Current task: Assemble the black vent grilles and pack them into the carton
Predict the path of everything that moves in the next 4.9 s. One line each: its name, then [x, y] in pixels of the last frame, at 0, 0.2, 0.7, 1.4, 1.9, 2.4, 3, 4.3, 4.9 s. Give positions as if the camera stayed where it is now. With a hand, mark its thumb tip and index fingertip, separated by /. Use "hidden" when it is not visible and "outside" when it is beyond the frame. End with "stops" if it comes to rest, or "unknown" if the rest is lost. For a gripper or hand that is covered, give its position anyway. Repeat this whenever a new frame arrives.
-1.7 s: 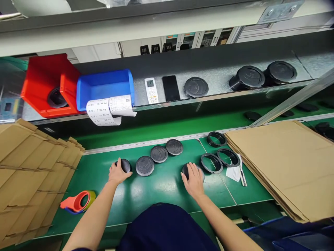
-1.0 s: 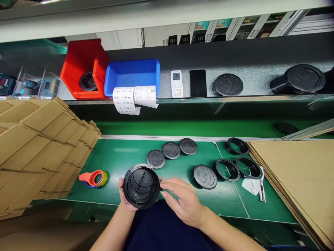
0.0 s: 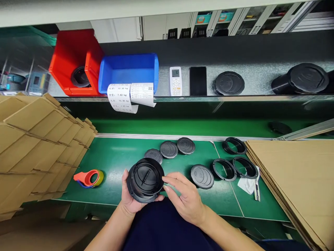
round black vent grille: [146, 180] [146, 178] [143, 184] [160, 183] [158, 190] [136, 191] [134, 210] outside outside
left hand: [127, 169]/[150, 168] [127, 169]/[150, 168] [120, 179]/[146, 168] [161, 203]/[149, 161] [155, 198]/[149, 162] [132, 188]/[128, 172] [119, 207]/[117, 198] outside/[108, 247] outside
right hand: [168, 187]/[161, 179] [168, 186]/[161, 177] [166, 189]/[159, 183] [154, 194]/[153, 186] [156, 191]/[150, 184] unknown

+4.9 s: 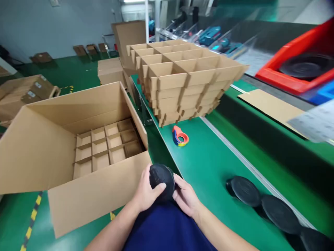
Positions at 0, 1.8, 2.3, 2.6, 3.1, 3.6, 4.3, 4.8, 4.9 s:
round black vent grille: [244, 190] [244, 190] [244, 190] [240, 186] [241, 194] [251, 187] [234, 186] [226, 178] [225, 177]
right hand: [172, 174]/[167, 173] [191, 229]/[189, 228] [245, 214]/[242, 217] [248, 195]/[242, 199] [247, 214]/[248, 218] [315, 225]/[301, 217] [250, 194]/[247, 196] [299, 216]/[285, 217] [293, 215]/[281, 217]

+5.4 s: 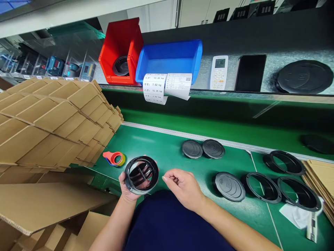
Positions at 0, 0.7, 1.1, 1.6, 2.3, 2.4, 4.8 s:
round black vent grille: [141, 175] [144, 186] [145, 182] [166, 178] [169, 186] [171, 188] [61, 203]
left hand: [121, 170]/[143, 157] [125, 188]/[146, 161] [129, 180]/[144, 161] [152, 175]/[153, 166] [162, 187]/[157, 176] [167, 189]/[161, 180] [67, 205]/[61, 203]
right hand: [164, 177]/[165, 182] [163, 182]/[165, 188] [164, 186]/[163, 186] [176, 164]/[174, 163] [177, 170]/[175, 168] [179, 171]/[176, 169] unknown

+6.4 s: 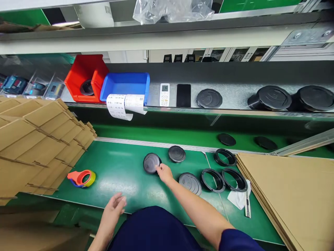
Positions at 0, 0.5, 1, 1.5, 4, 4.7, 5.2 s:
round black vent grille: [152, 163] [122, 180] [115, 196] [108, 195] [135, 193] [134, 191] [134, 197]
left hand: [125, 196]/[122, 193] [103, 175]/[122, 166] [96, 191]/[113, 184] [89, 190]/[109, 181] [133, 208]/[118, 173] [133, 204]/[120, 172] [134, 220]/[120, 178]
right hand: [156, 166]/[159, 171] [129, 201]/[129, 200] [114, 194]/[117, 195] [109, 196]/[112, 196] [128, 187]/[122, 197] [124, 182]/[127, 196] [126, 191]/[123, 192]

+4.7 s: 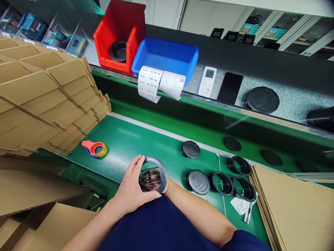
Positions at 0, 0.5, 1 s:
round black vent grille: [152, 176] [152, 183] [151, 176]
left hand: [156, 192]/[144, 157] [155, 206]/[146, 164] [148, 190]/[146, 173]
right hand: [146, 167]/[146, 181] [150, 178]/[144, 177] unknown

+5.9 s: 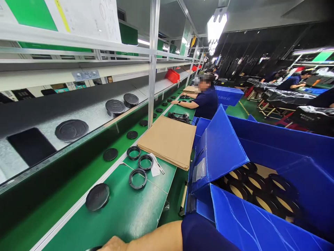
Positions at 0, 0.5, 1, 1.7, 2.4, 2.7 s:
round black vent grille: hidden [92, 242] outside outside outside outside

